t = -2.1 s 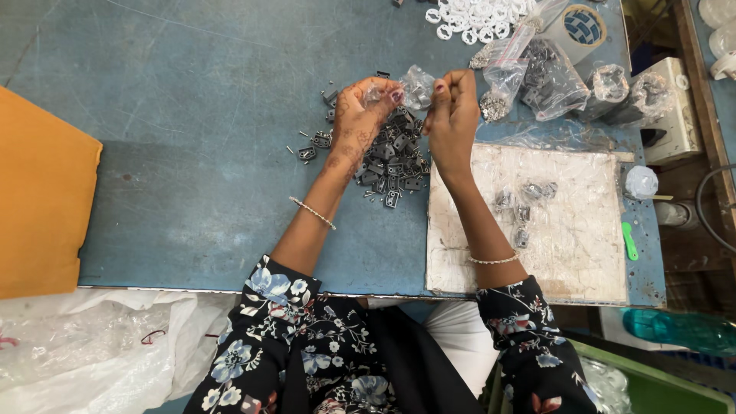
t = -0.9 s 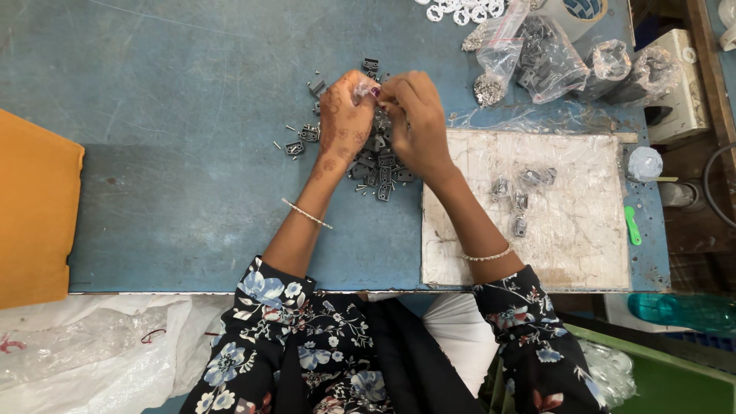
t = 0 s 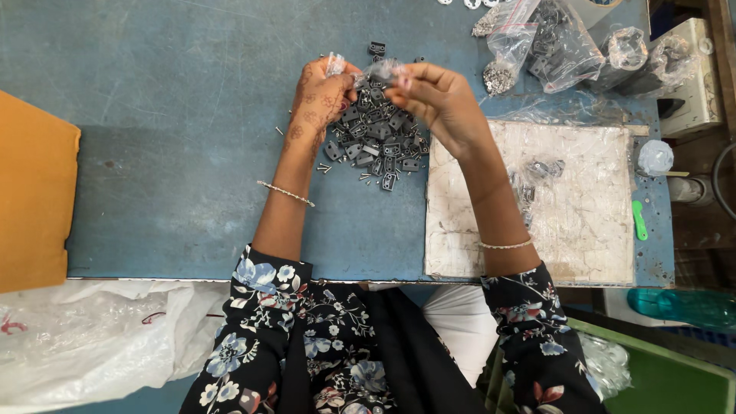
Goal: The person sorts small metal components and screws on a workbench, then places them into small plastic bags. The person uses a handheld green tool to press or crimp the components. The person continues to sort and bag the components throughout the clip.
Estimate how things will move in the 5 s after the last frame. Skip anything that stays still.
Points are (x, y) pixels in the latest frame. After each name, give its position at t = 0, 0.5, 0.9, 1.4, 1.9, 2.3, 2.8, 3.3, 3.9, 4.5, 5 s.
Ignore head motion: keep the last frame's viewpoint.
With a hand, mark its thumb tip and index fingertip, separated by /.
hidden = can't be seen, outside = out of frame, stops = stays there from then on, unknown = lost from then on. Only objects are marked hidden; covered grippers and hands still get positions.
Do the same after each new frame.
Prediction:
small clear packet of parts: (505, 182) (505, 182) (513, 175) (440, 90) (423, 88) (413, 76) (417, 87) (376, 90) (365, 99) (358, 101) (374, 88)
crumpled wad of empty clear bags: (335, 64) (367, 60) (366, 92) (398, 89) (399, 85) (385, 73) (386, 80) (353, 61) (334, 65) (331, 64) (339, 74)
left hand: (349, 78)/(357, 75) (371, 45)/(378, 66) (366, 44)/(370, 74) (427, 94)/(432, 82) (429, 100)/(417, 92) (414, 74)/(411, 71) (413, 77)/(414, 72) (373, 60)/(374, 68) (342, 72)/(337, 79) (350, 69)/(348, 77) (370, 82)/(367, 76)
right hand: (409, 82)/(401, 77) (384, 82)/(390, 74) (490, 170)/(513, 145) (446, 96)/(453, 89) (432, 89)/(440, 91) (427, 84)/(431, 76) (424, 77)/(425, 70) (401, 90)/(404, 88) (393, 96)/(395, 90) (376, 115)/(376, 89) (388, 100)/(390, 99)

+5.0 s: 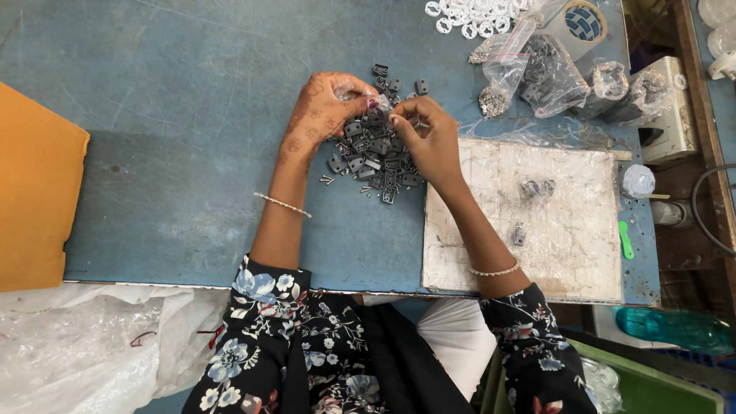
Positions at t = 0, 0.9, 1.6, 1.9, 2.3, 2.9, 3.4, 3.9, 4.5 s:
small clear packet of parts: (381, 106) (390, 96) (450, 97) hidden hidden hidden hidden hidden hidden
small clear packet of parts: (422, 127) (422, 127) (422, 127) (417, 126) (414, 116) (413, 123) (412, 117) (417, 117) (411, 110)
crumpled wad of empty clear bags: (345, 92) (353, 99) (359, 99) (400, 123) (384, 108) (385, 107) (382, 105) (391, 107) (379, 98)
left hand: (375, 100)/(372, 95) (379, 113)/(378, 103) (380, 106)/(377, 98) (407, 124)/(404, 115) (408, 110)/(403, 106) (397, 108)/(401, 103) (396, 102)/(400, 98) (398, 103)/(399, 102) (391, 100)/(398, 100)
right hand: (392, 118)/(394, 117) (401, 105)/(400, 106) (456, 96)/(455, 95) (455, 91)/(461, 108) (422, 106)/(425, 113) (406, 109)/(414, 107) (408, 109)/(414, 103) (407, 111)/(412, 108) (409, 103)/(413, 99)

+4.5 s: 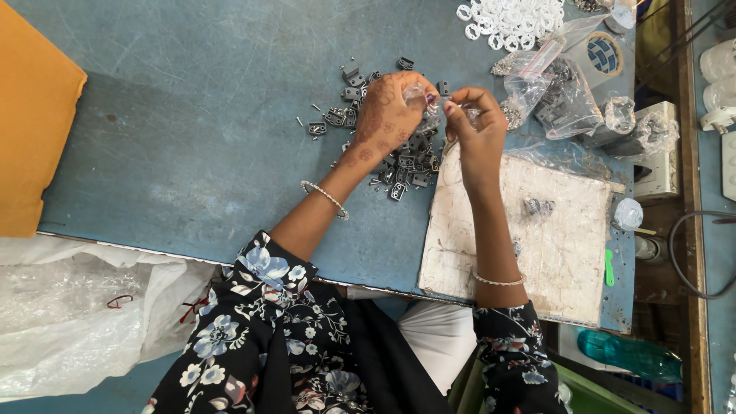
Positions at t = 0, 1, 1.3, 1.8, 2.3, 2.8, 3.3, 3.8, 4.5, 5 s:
small clear packet of parts: (440, 110) (428, 128) (425, 86) (438, 115) (446, 118) (432, 121) (417, 115) (429, 117) (422, 99) (423, 99)
crumpled wad of empty clear bags: (413, 92) (387, 71) (380, 66) (406, 82) (422, 102) (409, 100) (373, 70) (402, 100) (383, 81) (386, 80)
left hand: (425, 96)/(431, 98) (421, 109)/(425, 106) (414, 72)/(419, 71) (434, 85)/(435, 72) (438, 97)/(436, 97) (430, 99)/(428, 102) (384, 79)/(386, 83) (428, 125)/(430, 103) (408, 92)/(404, 89) (408, 91)/(405, 87)
right hand: (445, 104)/(449, 100) (441, 122)/(436, 116) (466, 98)/(455, 92) (452, 114)/(451, 112) (450, 106)/(453, 107) (437, 117)/(441, 114) (442, 114)/(445, 115) (442, 120)/(442, 119) (432, 105)/(433, 123) (433, 110)/(437, 112)

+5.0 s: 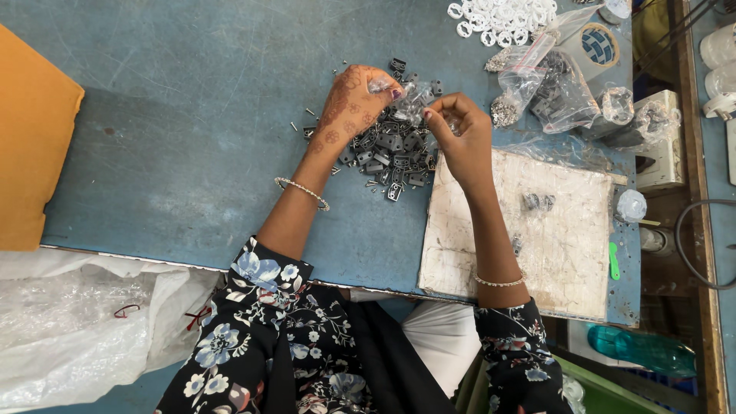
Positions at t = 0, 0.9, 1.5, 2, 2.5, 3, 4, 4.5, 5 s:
small clear packet of parts: (516, 244) (516, 244) (516, 244) (516, 244) (516, 244) (516, 244) (432, 89) (427, 95) (434, 97)
crumpled wad of empty clear bags: (378, 84) (377, 79) (440, 134) (413, 125) hidden hidden hidden hidden hidden
left hand: (400, 93)/(397, 89) (402, 76)/(392, 85) (443, 116)/(461, 95) (412, 110)/(441, 97) (434, 118)/(458, 110) (421, 70)/(405, 110) (424, 82)/(430, 72) (428, 75)/(427, 72) (435, 80)/(434, 77)
right hand: (425, 111)/(429, 112) (437, 111)/(439, 121) (438, 133)/(441, 107) (429, 118)/(427, 95) (448, 95)/(476, 67) (535, 199)/(556, 212) (447, 80)/(441, 76) (435, 95)/(437, 87) (441, 86)/(445, 80)

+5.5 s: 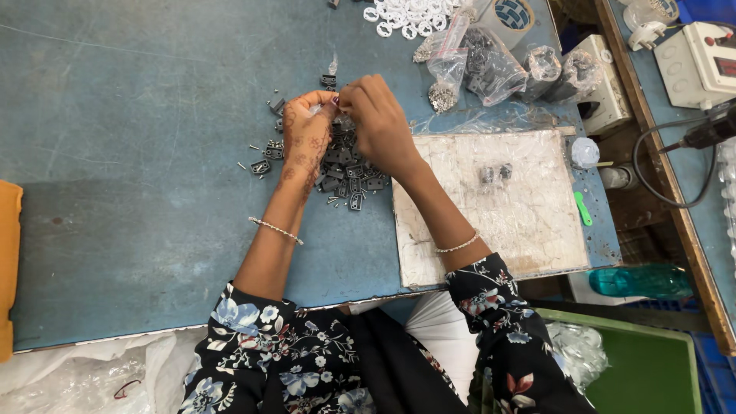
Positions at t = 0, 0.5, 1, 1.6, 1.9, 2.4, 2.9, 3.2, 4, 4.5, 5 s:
small clear packet of parts: (340, 117) (336, 120) (340, 114) (331, 98) (343, 91) (344, 87) (340, 95) (345, 90) hidden hidden hidden
small clear packet of parts: (486, 175) (486, 175) (486, 175) (486, 175) (486, 175) (486, 175) (486, 175) (486, 175) (471, 180) (398, 152) (389, 127)
left hand: (339, 98)/(344, 104) (325, 96)/(327, 99) (312, 95)/(313, 99) (310, 89)/(316, 99) (322, 93)/(324, 99) (331, 102)/(325, 93) (323, 94)/(316, 98) (335, 81)/(338, 84) (395, 127)/(408, 130) (403, 144)/(403, 135) (390, 118)/(391, 116)
right hand: (351, 109)/(346, 99) (350, 111)/(348, 104) (366, 92)/(368, 94) (368, 98)/(360, 96) (367, 91)/(365, 95) (369, 94)/(366, 91) (367, 97)/(366, 98) (355, 96)/(356, 91) (470, 183)/(475, 179) (411, 147)/(415, 143) (400, 119)/(404, 111)

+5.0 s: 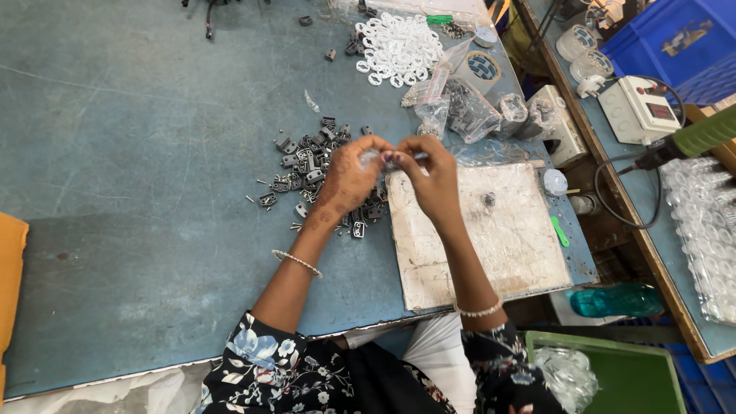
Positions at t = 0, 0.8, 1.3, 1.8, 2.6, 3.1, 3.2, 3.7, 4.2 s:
small clear packet of parts: (389, 162) (342, 144) (330, 153) (334, 135) hidden hidden hidden hidden hidden
small clear packet of parts: (488, 199) (488, 199) (488, 199) (488, 199) (434, 181) (398, 168) (378, 153) (371, 152) (368, 164)
left hand: (386, 155)/(386, 153) (313, 133)/(314, 134) (308, 140)/(316, 139) (317, 120)/(322, 136) (348, 135)/(348, 131) (374, 156)/(372, 154) (366, 150)/(363, 150) (366, 151)/(365, 145) (363, 151)/(365, 152)
right hand: (396, 155)/(399, 149) (363, 132)/(363, 132) (343, 162)/(337, 142) (359, 139)/(354, 138) (432, 177)/(443, 160) (392, 180)/(391, 155) (374, 168)/(374, 141) (377, 149)/(375, 144) (372, 154)/(374, 152)

